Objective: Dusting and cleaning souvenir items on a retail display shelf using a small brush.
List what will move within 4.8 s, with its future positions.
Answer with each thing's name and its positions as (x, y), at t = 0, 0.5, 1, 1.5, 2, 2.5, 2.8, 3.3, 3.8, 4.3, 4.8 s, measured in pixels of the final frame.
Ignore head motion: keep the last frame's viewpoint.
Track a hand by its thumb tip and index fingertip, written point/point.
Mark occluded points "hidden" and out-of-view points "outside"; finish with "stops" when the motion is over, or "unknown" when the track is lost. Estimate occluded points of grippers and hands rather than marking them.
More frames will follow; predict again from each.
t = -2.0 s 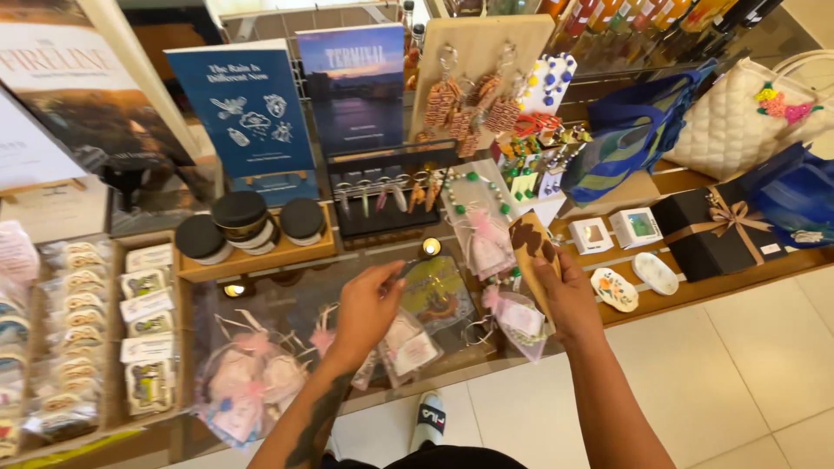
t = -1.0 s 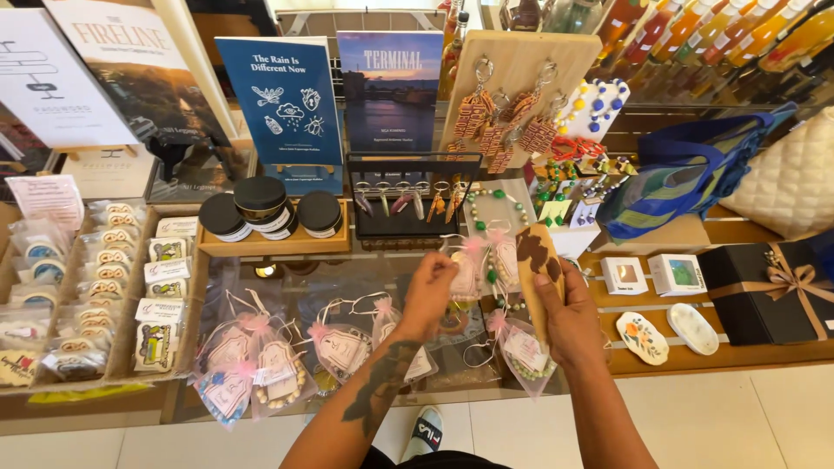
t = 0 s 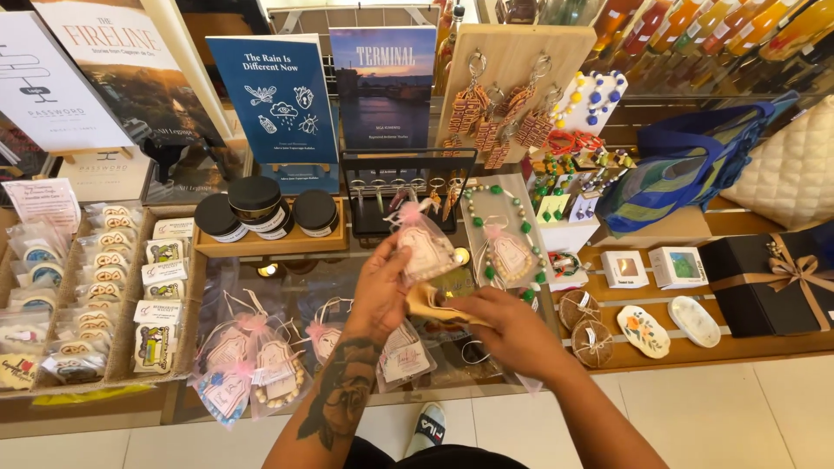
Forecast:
tan and brown patterned cloth: (437, 307) (533, 261) (538, 266) (553, 270) (555, 269) (568, 265) (509, 261) (528, 250) (480, 260) (451, 268) (474, 261)
small pink pouch with pink bracelet: (422, 248) (450, 262) stops
pink pouch with yellow bead bracelet: (507, 253) (507, 253) (507, 253) (507, 253) (514, 248) (517, 246) (492, 248) (438, 244) (398, 262) stops
left hand: (407, 248)/(410, 232) (440, 258)/(441, 247) (432, 268)/(435, 250) (478, 260)/(475, 246) (495, 249)/(489, 249) (505, 240)/(504, 241) (471, 239)/(475, 241) (410, 233)/(413, 232) (384, 248)/(386, 250) (395, 271)/(392, 244) (388, 277)/(380, 250)
right hand: (471, 321)/(453, 295) (533, 268)/(533, 253) (540, 274)/(540, 259) (554, 273)/(555, 260) (554, 276)/(554, 266) (568, 270)/(568, 258) (523, 280)/(527, 259) (525, 270)/(531, 239) (485, 269)/(482, 255) (459, 276)/(460, 269) (485, 267)/(480, 261)

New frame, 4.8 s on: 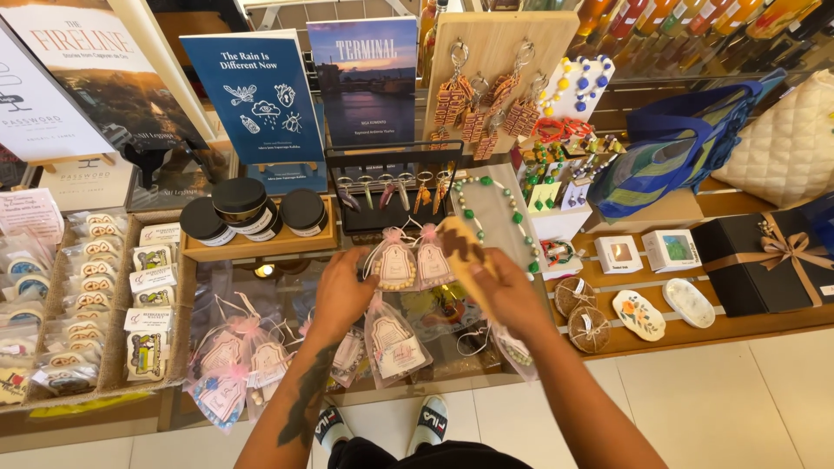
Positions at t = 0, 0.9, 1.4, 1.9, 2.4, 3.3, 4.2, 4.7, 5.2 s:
tan and brown patterned cloth: (463, 257) (534, 322) (453, 356) (539, 336) (449, 367) (443, 330) (580, 336) (570, 320) (436, 311)
pink pouch with green bead bracelet: (515, 350) (501, 328) (438, 271) (445, 273) (443, 280) (429, 298) (519, 325) (518, 315) (518, 315)
pink pouch with white label: (394, 344) (394, 344) (394, 344) (394, 344) (394, 344) (394, 344) (394, 344) (394, 344) (400, 318)
left hand: (375, 278)/(366, 250) (498, 341)/(485, 332) (415, 267)/(419, 261) (422, 269)/(433, 259) (421, 277)/(430, 264) (406, 312)/(422, 307) (508, 345)/(502, 325) (460, 351)/(449, 320) (395, 335)/(374, 316)
right hand: (474, 263)/(469, 256) (537, 327)/(530, 322) (482, 374)/(468, 361) (559, 370)/(554, 346) (484, 391)/(467, 366) (466, 373)/(459, 345) (583, 341)/(572, 339) (574, 328)/(567, 316) (440, 320)/(430, 313)

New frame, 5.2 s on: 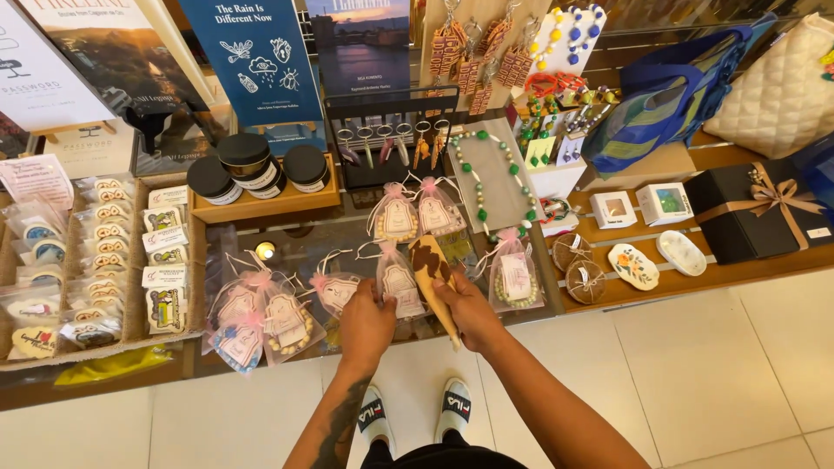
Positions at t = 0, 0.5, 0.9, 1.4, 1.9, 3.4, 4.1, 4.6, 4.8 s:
tan and brown patterned cloth: (433, 275) (461, 266) (485, 253) (375, 282) (368, 355) (293, 278) (348, 317) (358, 288) (340, 281)
pink pouch with white label: (397, 283) (432, 270) (440, 276) stops
pink pouch with arched card: (336, 292) (336, 292) (336, 292) (327, 288) (338, 278) (266, 247) (340, 234) (331, 233) (330, 237)
left hand: (393, 298)/(371, 281) (422, 285)/(414, 274) (422, 291)/(409, 270) (352, 314)/(344, 282) (342, 308)/(346, 278) (234, 246)/(234, 232) (319, 234)/(314, 213) (308, 255)/(307, 219) (291, 263)/(294, 237)
right hand: (436, 283)/(427, 278) (464, 271)/(458, 263) (490, 262)/(487, 249) (396, 314)/(379, 285) (397, 370)/(378, 353) (332, 309)/(301, 287) (370, 356)/(352, 330) (373, 329)/(359, 301) (360, 322)/(349, 290)

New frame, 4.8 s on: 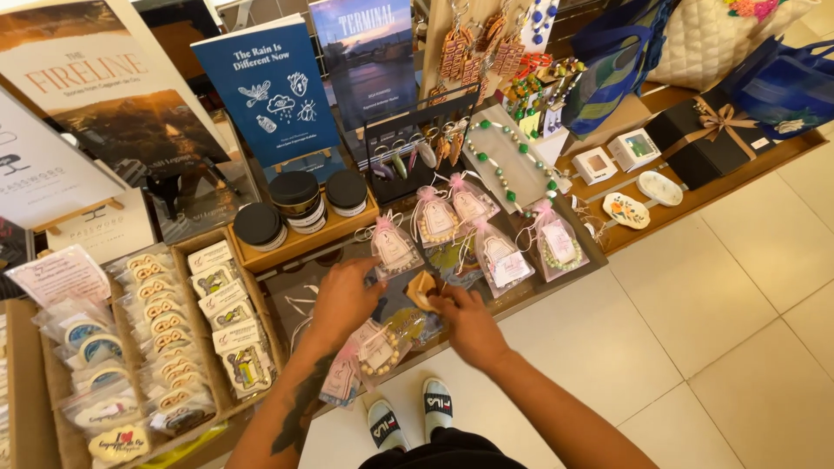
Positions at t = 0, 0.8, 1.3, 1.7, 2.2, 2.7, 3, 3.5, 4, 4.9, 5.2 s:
tan and brown patterned cloth: (424, 289) (444, 326) (457, 343) (535, 279) (488, 318) (439, 328) (413, 338) (380, 318) (371, 363) (377, 286) (315, 285)
pink pouch with blue bead bracelet: (341, 375) (346, 377) (359, 317) (454, 292) stops
pink pouch with cream bead bracelet: (378, 348) (378, 348) (378, 348) (378, 348) (378, 348) (378, 348) (371, 347) (326, 317) (335, 280) (279, 311) (279, 311)
left hand: (383, 283)/(376, 258) (337, 363)/(336, 352) (345, 327)/(340, 319) (440, 285)/(436, 285) (443, 296)/(438, 284) (343, 314)/(333, 316) (349, 351)/(342, 355) (324, 323)/(317, 323) (326, 274)/(321, 273) (322, 369)/(305, 334) (334, 407)/(323, 365)
right hand: (454, 321)/(435, 294) (452, 327)/(444, 315) (471, 346)/(457, 331) (548, 287)/(542, 272) (497, 319)/(489, 305) (447, 325)/(438, 315) (413, 335)/(405, 324) (414, 339)/(391, 324) (406, 375)/(382, 370) (389, 292)/(374, 272) (354, 308)/(324, 290)

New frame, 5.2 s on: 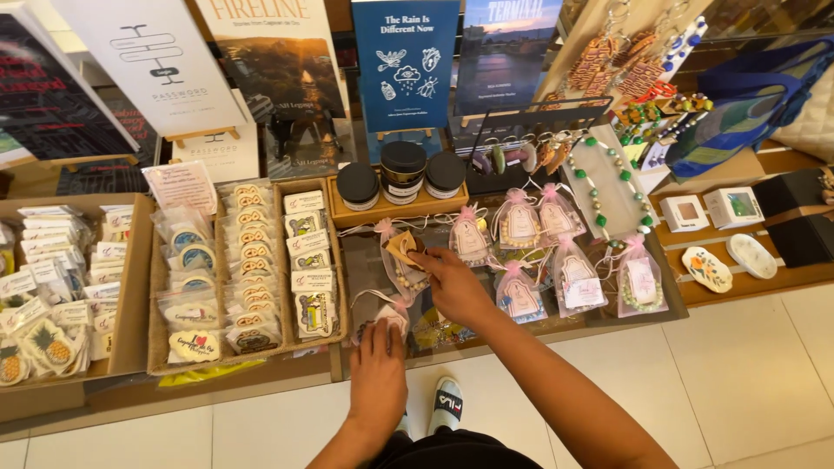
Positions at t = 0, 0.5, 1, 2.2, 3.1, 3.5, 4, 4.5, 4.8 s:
tan and brown patterned cloth: (404, 248) (448, 258) (406, 355) (431, 344) (505, 309) (500, 313) (482, 310) (491, 327) (481, 336)
pink pouch with blue bead bracelet: (520, 294) (520, 294) (520, 294) (520, 294) (520, 283) (520, 283) (506, 278) (506, 285) (501, 288)
pink pouch with cream bead bracelet: (403, 267) (403, 267) (409, 254) (386, 259) stops
pink pouch with dark bead bracelet: (392, 320) (420, 319) (428, 313) stops
left hand: (391, 366)/(390, 324) (426, 348)/(412, 313) (406, 282)/(411, 252) (361, 299)/(395, 270) (437, 314)/(449, 277) (462, 273)/(475, 249) (448, 275)/(456, 254) (438, 331)/(437, 290) (428, 339)/(438, 301)
right hand: (434, 280)/(411, 255) (458, 261)/(449, 237) (435, 364)/(422, 351) (461, 348)/(449, 333) (530, 331)/(521, 312) (522, 334)/(515, 321) (507, 330)/(501, 313) (518, 343)/(505, 329) (509, 348)/(501, 340)

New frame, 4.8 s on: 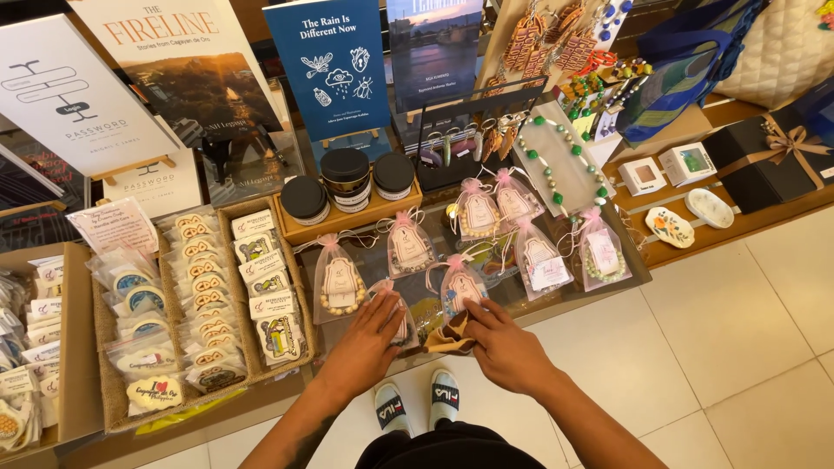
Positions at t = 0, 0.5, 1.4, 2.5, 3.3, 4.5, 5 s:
tan and brown patterned cloth: (448, 337) (469, 324) (386, 266) (396, 348) (591, 285) (514, 281) (608, 263)
pink pouch with white label: (541, 261) (541, 261) (541, 261) (541, 261) (541, 261) (514, 256) (521, 275)
pink pouch with arched card: (408, 245) (408, 245) (396, 231) (406, 243) stops
pink pouch with dark bead bracelet: (395, 317) (389, 321) (389, 321) (388, 309) (481, 293) stops
left hand: (396, 349)/(400, 309) (341, 314)/(350, 275) (338, 297)/(334, 259) (344, 290)/(349, 251) (469, 230)/(487, 215) (461, 316)/(477, 280) (465, 315)/(481, 274)
right hand: (477, 345)/(469, 338) (487, 324)/(477, 323) (404, 258)/(392, 248) (427, 350)/(410, 341) (600, 290)/(585, 276) (536, 299)/(525, 291) (625, 267)/(616, 254)

